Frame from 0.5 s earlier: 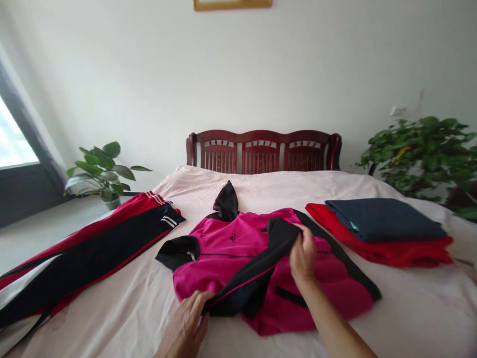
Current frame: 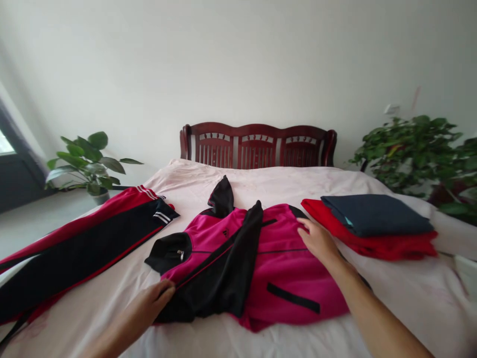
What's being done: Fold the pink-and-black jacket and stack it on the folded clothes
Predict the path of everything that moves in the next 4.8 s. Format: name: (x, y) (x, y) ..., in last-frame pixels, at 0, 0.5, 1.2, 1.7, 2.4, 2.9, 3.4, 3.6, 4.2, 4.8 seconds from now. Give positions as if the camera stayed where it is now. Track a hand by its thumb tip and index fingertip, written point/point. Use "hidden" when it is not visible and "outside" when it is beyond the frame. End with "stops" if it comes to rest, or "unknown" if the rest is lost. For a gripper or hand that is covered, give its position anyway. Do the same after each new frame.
pink-and-black jacket: (252, 261) (253, 259) (251, 264) (245, 265) (255, 261) (256, 264) (249, 274) (242, 261) (249, 260) (246, 260)
left hand: (172, 283)/(174, 285) (168, 249)/(165, 240) (186, 310)/(182, 304) (173, 298)/(173, 301) (184, 269)/(183, 276) (212, 295)/(221, 281) (219, 343)/(246, 345) (204, 257)/(211, 250) (213, 285)/(217, 268) (212, 285)/(216, 269)
right hand: (301, 226)/(297, 218) (338, 248)/(336, 250) (345, 263)/(342, 255) (330, 258)/(323, 248) (262, 253)/(257, 244) (255, 231)/(256, 228) (350, 282)/(344, 272) (331, 256)/(329, 241) (267, 351)/(264, 342) outside

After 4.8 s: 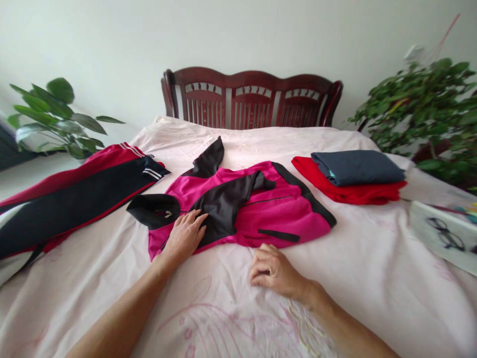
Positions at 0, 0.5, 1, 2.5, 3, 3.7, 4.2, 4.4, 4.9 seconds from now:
pink-and-black jacket: (235, 207) (235, 206) (234, 207) (230, 199) (236, 214) (236, 211) (242, 206) stops
left hand: (205, 226)/(208, 214) (204, 226)/(208, 215) (200, 223)/(200, 210) (172, 207)/(174, 203) (176, 235)/(179, 237) (231, 175)/(232, 170) (221, 165)/(218, 168) (223, 170)/(223, 163) (222, 183)/(227, 180)
right hand: (248, 286)/(251, 283) (277, 268)/(283, 276) (344, 252)/(332, 242) (294, 212)/(290, 210) (322, 241)/(311, 242) (311, 237)/(303, 239) (322, 234)/(317, 240) (329, 248)/(317, 245) (291, 173)/(290, 173)

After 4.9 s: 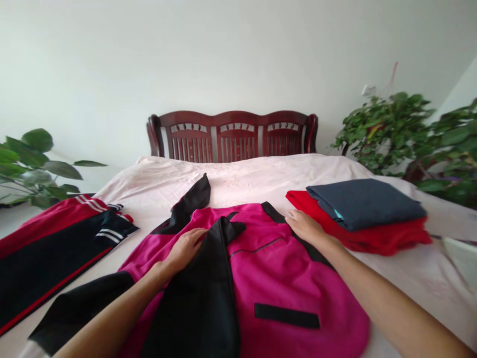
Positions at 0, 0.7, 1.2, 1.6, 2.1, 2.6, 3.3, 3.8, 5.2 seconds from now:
pink-and-black jacket: (227, 271) (220, 266) (221, 273) (221, 277) (221, 279) (219, 284) (213, 293) (196, 307) (215, 273)
left hand: (203, 239)/(210, 232) (156, 213)/(150, 214) (171, 250)/(171, 235) (155, 270)/(158, 253) (124, 350)/(141, 309) outside outside outside/(176, 330) (7, 337)/(27, 302)
right hand: (288, 216)/(287, 214) (269, 204)/(275, 204) (251, 239)/(254, 221) (271, 255)/(269, 239) (284, 293)/(279, 266) (226, 240)/(230, 249) (327, 229)/(312, 212) (338, 298)/(329, 253) (356, 313)/(318, 286)

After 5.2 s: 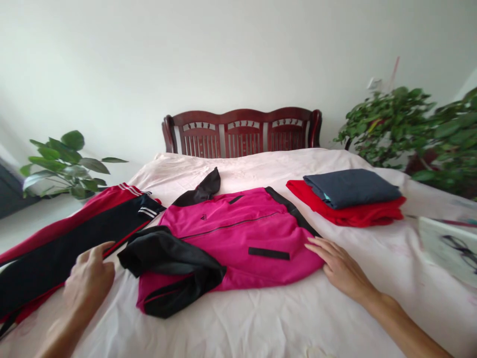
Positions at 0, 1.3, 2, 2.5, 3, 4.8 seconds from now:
pink-and-black jacket: (227, 239) (220, 233) stops
left hand: (110, 258)/(115, 242) (198, 251)/(200, 246) (239, 264)/(237, 242) (240, 270)/(243, 249) (136, 246)/(132, 236) (176, 258)/(177, 247)
right hand: (330, 262)/(304, 245) (280, 216)/(274, 215) (281, 226)/(281, 216) (278, 225)/(278, 214) unknown

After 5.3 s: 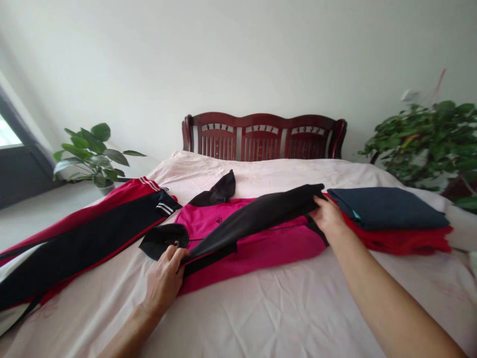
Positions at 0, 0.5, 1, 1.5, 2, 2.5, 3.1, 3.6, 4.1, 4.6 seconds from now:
left hand: (177, 263)/(187, 256) (178, 273)/(187, 270) (178, 273)/(185, 271) (178, 272)/(185, 271) (178, 273)/(185, 271) (176, 273)/(185, 269) (181, 273)/(183, 262) (248, 252)/(249, 236) (231, 264)/(231, 241) (177, 287)/(207, 268)
right hand: (309, 198)/(306, 195) (312, 220)/(310, 218) (322, 224)/(318, 224) (300, 218)/(304, 219) (305, 210)/(309, 212) (318, 224)/(319, 226) (327, 222)/(322, 219) (283, 244)/(276, 232) (302, 242)/(295, 228) (323, 252)/(295, 242)

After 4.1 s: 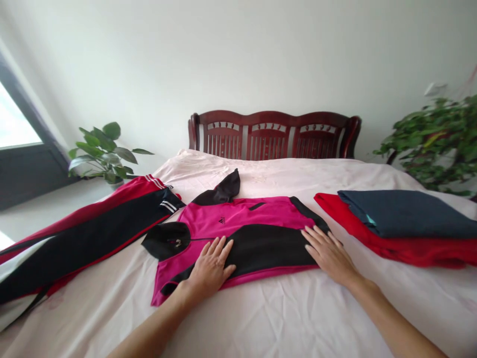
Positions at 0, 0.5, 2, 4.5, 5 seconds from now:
pink-and-black jacket: (240, 240) (241, 241) (249, 258) (249, 256) (254, 253)
left hand: (232, 266)/(233, 242) (177, 287)/(207, 268) (230, 270)/(236, 249) unknown
right hand: (309, 246)/(301, 231) (331, 258)/(301, 246) (290, 248)/(287, 236) (314, 230)/(297, 226) (304, 224)/(296, 223)

